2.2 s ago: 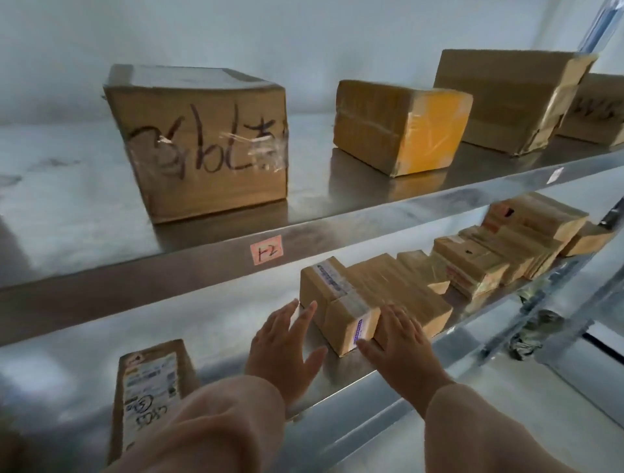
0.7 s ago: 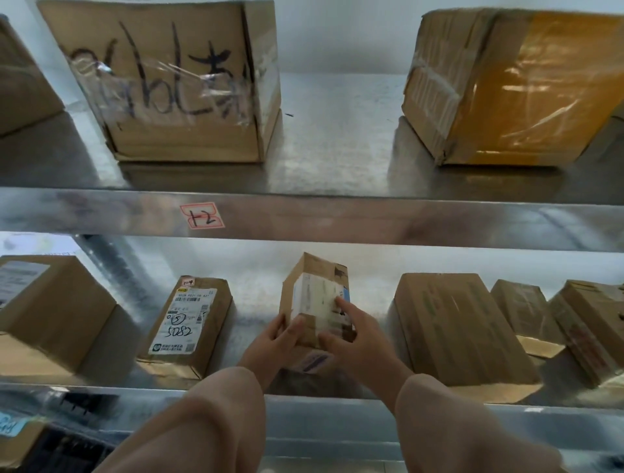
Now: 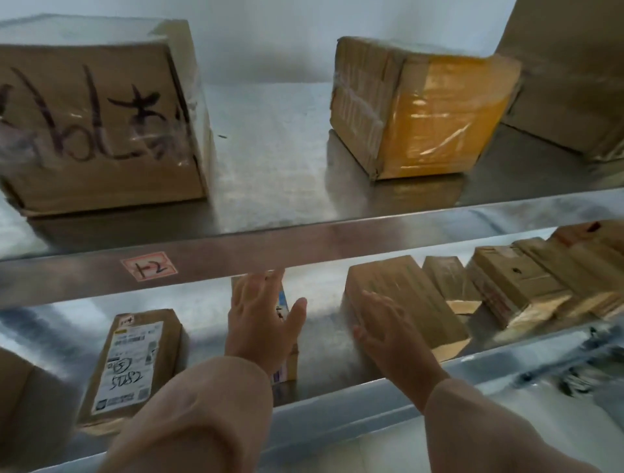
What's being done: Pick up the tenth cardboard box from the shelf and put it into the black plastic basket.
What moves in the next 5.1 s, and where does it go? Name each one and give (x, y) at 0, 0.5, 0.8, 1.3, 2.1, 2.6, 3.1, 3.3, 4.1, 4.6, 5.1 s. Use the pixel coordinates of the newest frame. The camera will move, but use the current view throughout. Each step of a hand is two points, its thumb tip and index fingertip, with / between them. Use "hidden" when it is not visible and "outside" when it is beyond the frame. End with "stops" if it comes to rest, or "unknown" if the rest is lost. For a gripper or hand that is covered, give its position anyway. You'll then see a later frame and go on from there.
wide cardboard box with blue note: (408, 304) (408, 304) (410, 310) (411, 295) (454, 286) (427, 357) outside hidden hidden outside outside
left hand: (300, 296)/(281, 261) (387, 330)/(367, 290) (408, 332)/(370, 300) (396, 320)/(371, 291) (459, 306)/(398, 275) (400, 394)/(359, 359) outside unknown
right hand: (352, 323)/(359, 290) (424, 334)/(444, 299) (432, 323)/(438, 305) (448, 302)/(434, 296) (472, 297)/(444, 277) (418, 371)/(427, 318) outside outside outside outside outside

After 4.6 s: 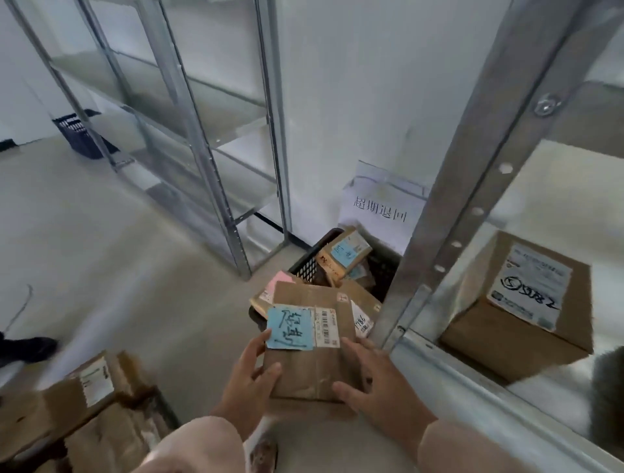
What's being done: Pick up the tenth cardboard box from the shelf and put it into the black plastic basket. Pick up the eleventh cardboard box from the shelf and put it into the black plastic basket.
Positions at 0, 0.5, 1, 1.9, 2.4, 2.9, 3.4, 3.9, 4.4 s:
wide cardboard box with blue note: (310, 346) (319, 291) (336, 300) outside hidden hidden hidden hidden hidden
left hand: (276, 363)/(274, 333) (305, 308)/(309, 283) (328, 323)/(332, 293) unknown
right hand: (330, 380)/(344, 332) (335, 371)/(359, 346) (345, 371)/(377, 349) unknown

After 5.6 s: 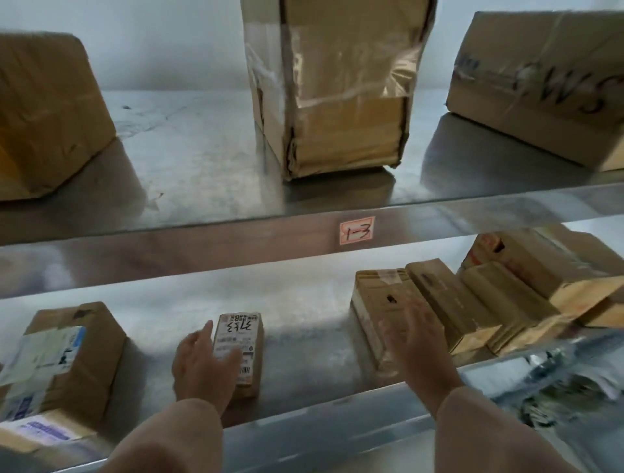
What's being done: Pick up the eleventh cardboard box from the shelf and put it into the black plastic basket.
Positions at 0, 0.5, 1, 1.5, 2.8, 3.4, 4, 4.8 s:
worn cardboard box with pink note: (390, 314) (385, 309) (364, 308) (357, 305) outside outside outside outside
left hand: (234, 346)/(209, 323) (390, 322)/(377, 302) (377, 303)/(361, 311) (348, 328)/(331, 310) unknown
right hand: (380, 319)/(393, 292) (410, 320)/(409, 295) (424, 294)/(412, 274) (390, 319)/(383, 282) unknown

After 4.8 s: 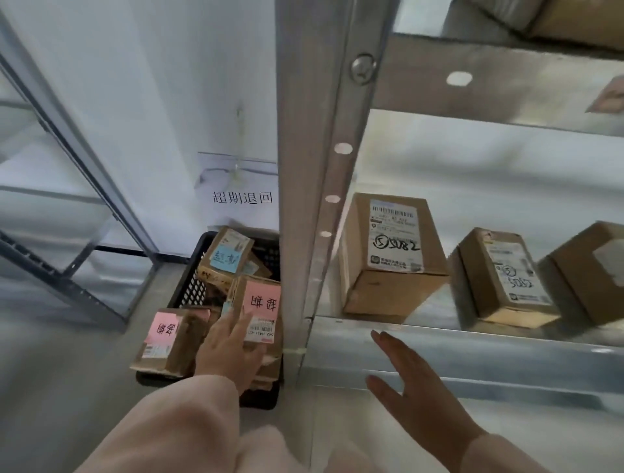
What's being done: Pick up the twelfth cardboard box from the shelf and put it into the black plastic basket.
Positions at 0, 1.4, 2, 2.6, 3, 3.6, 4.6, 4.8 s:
left hand: (263, 344)/(247, 307) outside outside outside outside outside outside outside
right hand: (364, 376)/(372, 327) outside outside outside outside outside outside outside

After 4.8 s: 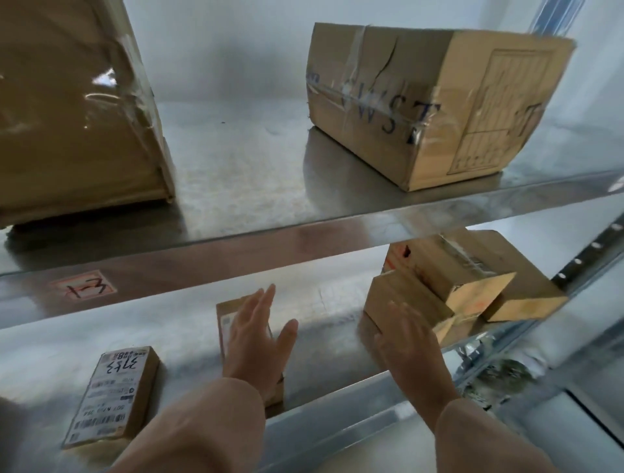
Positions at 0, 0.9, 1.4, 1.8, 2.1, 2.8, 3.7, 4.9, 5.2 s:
compact cardboard box with pink note: (408, 304) (380, 307) (369, 309) (370, 306) (307, 332) hidden hidden hidden outside
left hand: (291, 318)/(271, 282) (406, 310)/(367, 291) (356, 331)/(365, 329) (390, 321)/(352, 308) (315, 359)/(279, 343) unknown
right hand: (375, 331)/(387, 305) (417, 328)/(405, 315) (419, 306)/(409, 287) (409, 322)/(411, 282) (349, 362)/(341, 306) unknown

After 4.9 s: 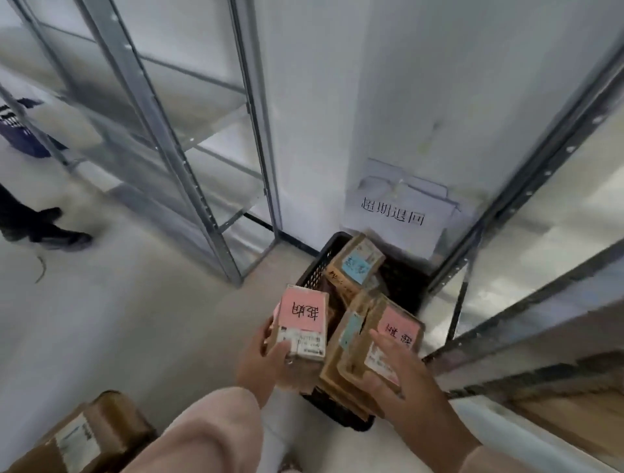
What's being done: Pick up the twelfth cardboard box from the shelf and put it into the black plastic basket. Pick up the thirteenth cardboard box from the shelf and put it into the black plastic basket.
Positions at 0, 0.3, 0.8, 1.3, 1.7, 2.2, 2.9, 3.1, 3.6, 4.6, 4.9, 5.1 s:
compact cardboard box with pink note: (299, 332) (320, 314) (325, 322) (322, 325) (322, 325) hidden hidden hidden hidden hidden hidden hidden
left hand: (283, 343)/(275, 316) (305, 315)/(303, 296) (317, 334)/(317, 309) (404, 405)/(408, 343) unknown
right hand: (365, 372)/(367, 330) (362, 344)/(368, 309) (352, 352)/(364, 315) (424, 456)/(458, 393) unknown

